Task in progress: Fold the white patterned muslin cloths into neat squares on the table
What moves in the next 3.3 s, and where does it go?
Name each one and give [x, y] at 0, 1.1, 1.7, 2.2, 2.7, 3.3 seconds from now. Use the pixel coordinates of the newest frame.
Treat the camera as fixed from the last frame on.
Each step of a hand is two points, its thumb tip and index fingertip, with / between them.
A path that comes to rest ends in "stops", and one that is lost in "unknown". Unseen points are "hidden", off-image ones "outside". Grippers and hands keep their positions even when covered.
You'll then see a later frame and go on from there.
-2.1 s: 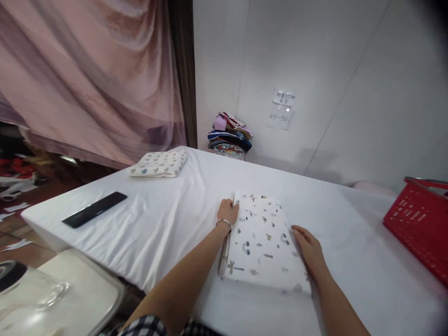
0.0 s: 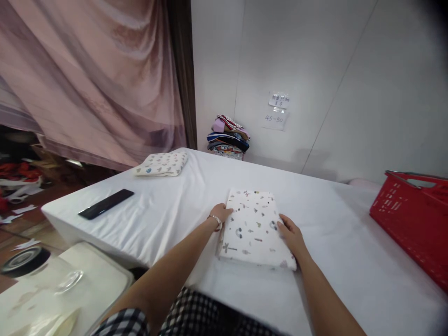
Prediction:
left hand: [232, 210]/[227, 213] [241, 201]/[233, 192] [245, 199]/[237, 190] [246, 199]/[238, 191] [249, 212]/[242, 202] [243, 228]/[241, 216]

